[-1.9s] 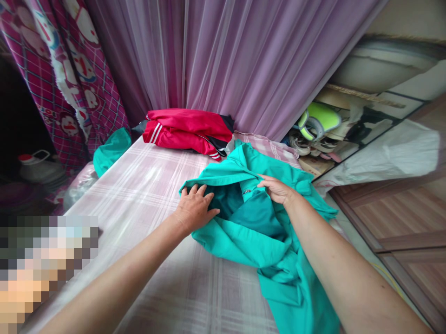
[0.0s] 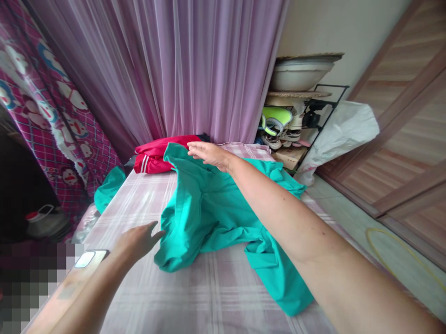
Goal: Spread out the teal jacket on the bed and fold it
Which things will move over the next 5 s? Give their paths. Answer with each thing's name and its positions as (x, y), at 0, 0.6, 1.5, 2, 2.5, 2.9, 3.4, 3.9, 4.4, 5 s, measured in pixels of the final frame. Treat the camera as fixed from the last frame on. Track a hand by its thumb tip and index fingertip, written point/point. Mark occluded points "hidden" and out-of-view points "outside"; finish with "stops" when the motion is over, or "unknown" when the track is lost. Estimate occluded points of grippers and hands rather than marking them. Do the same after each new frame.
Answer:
teal jacket: (226, 206) (230, 204) (230, 203) (229, 205) (234, 205) (239, 203) (261, 207) (255, 206) (261, 208) (263, 211)
left hand: (163, 229)/(158, 225) (165, 219)/(164, 214) (167, 218)/(166, 210) (168, 212)/(165, 198) (196, 207)/(189, 187) (209, 225)/(205, 210) (255, 235)/(251, 223) (246, 224)/(241, 204) (244, 196)/(247, 192) (230, 183)/(233, 171)
right hand: (189, 149)/(185, 147) (208, 211)/(208, 202) (215, 202)/(217, 203) (217, 211)/(215, 209) (202, 186)/(206, 200) (237, 179)/(238, 183) (279, 183)/(277, 178) (232, 188)/(231, 184) (257, 178)/(256, 176) (270, 185)/(265, 180)

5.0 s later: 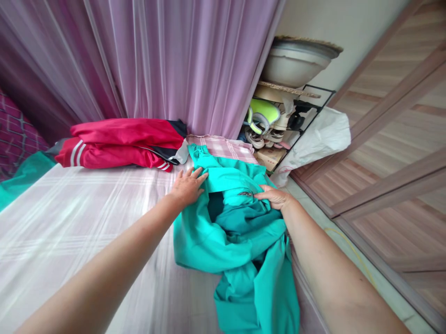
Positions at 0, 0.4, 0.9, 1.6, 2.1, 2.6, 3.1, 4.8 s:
teal jacket: (240, 230) (244, 229) (245, 231) (247, 230) (244, 228) (245, 227) (245, 229) (246, 238)
left hand: (203, 190)/(209, 175) (229, 206)/(231, 197) (240, 229)/(244, 216) (226, 212)/(232, 201) (233, 204)/(225, 211) (236, 194)/(234, 183) (231, 179)/(228, 184) (179, 205)/(174, 212)
right hand: (252, 197)/(246, 189) (251, 196)/(246, 189) (252, 188)/(247, 181) (255, 182)/(253, 175) (246, 179)/(242, 175) (246, 178)/(243, 177) (244, 174)/(241, 176) (257, 180)/(267, 187)

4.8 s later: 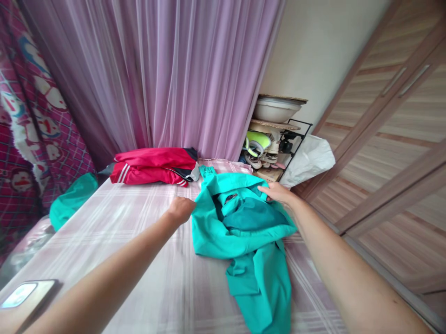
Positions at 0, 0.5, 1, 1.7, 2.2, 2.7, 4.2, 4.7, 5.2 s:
teal jacket: (247, 230) (242, 229) (233, 225) (228, 221) (209, 224) (214, 219) (216, 227) (199, 226) (193, 225)
left hand: (198, 208)/(195, 212) (195, 175)/(195, 171) (130, 175)/(134, 172) (142, 206)/(147, 207) (134, 222)/(134, 226) (126, 218)/(123, 226) (128, 298)/(109, 311) (132, 285)/(114, 300) (125, 285)/(116, 301)
right hand: (252, 188)/(260, 194) (217, 172)/(223, 175) (229, 187)/(232, 183) (198, 158)/(197, 155) (178, 261)/(182, 251) (193, 217)/(193, 218) (217, 224)/(221, 230) (150, 187)/(148, 185) (154, 177)/(155, 177)

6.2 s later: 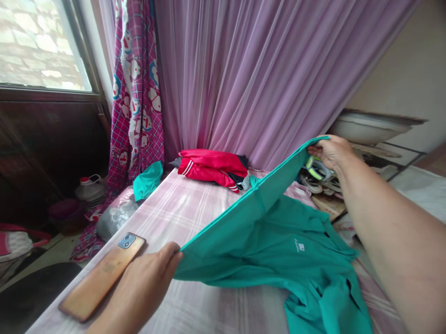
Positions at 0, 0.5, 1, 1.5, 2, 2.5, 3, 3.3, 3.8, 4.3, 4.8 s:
teal jacket: (277, 239) (276, 237) (253, 225) (249, 233) (254, 237) (250, 238) (250, 240) (251, 241) (245, 234) (240, 236) (243, 238)
left hand: (177, 255)/(176, 262) (184, 232)/(179, 240) (171, 242)/(168, 248) (176, 238)/(169, 231) (199, 226)/(199, 213) (219, 210)/(213, 202) (226, 204)/(221, 196) (246, 218)/(242, 207) (246, 218)/(242, 208) (243, 213)/(239, 205) (232, 208)/(228, 199)
right hand: (314, 149)/(313, 142) (318, 150)/(311, 149) (256, 138)/(254, 135) (251, 207)/(246, 202) (268, 243)/(265, 229) (278, 246)/(275, 233) (278, 246)/(275, 233) (278, 248)/(276, 234) (242, 180)/(247, 170) (240, 182)/(239, 175) (253, 219)/(254, 208)

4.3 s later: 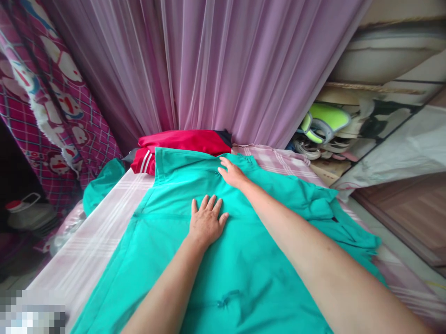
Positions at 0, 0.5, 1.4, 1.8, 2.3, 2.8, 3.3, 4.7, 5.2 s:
teal jacket: (230, 241) (233, 247) (235, 239) (232, 231) (228, 231) (230, 230) stops
left hand: (229, 213)/(223, 200) (213, 208)/(208, 195) (240, 226)/(238, 209) stops
right hand: (220, 170)/(218, 159) (244, 218)/(243, 201) (251, 234)/(250, 214) (292, 208)/(294, 198) (295, 172)/(291, 171) (276, 186)/(274, 184) (279, 173)/(276, 169) (292, 167)/(287, 165) (264, 159)/(265, 161)

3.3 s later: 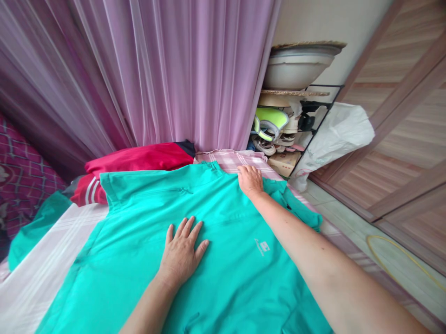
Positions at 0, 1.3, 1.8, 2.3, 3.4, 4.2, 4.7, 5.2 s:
left hand: (205, 241)/(202, 223) (205, 241)/(202, 223) (206, 241)/(202, 223) (207, 240)/(203, 223) (206, 240)/(203, 223) (209, 240)/(204, 222) (209, 240)/(201, 220) (136, 188)/(135, 177)
right hand: (237, 176)/(235, 172) (249, 168)/(246, 166) (224, 164)/(226, 165) (239, 137)/(245, 136) (236, 186)/(238, 179) (206, 170)/(206, 167) (218, 198)/(221, 188) (222, 197)/(226, 188)

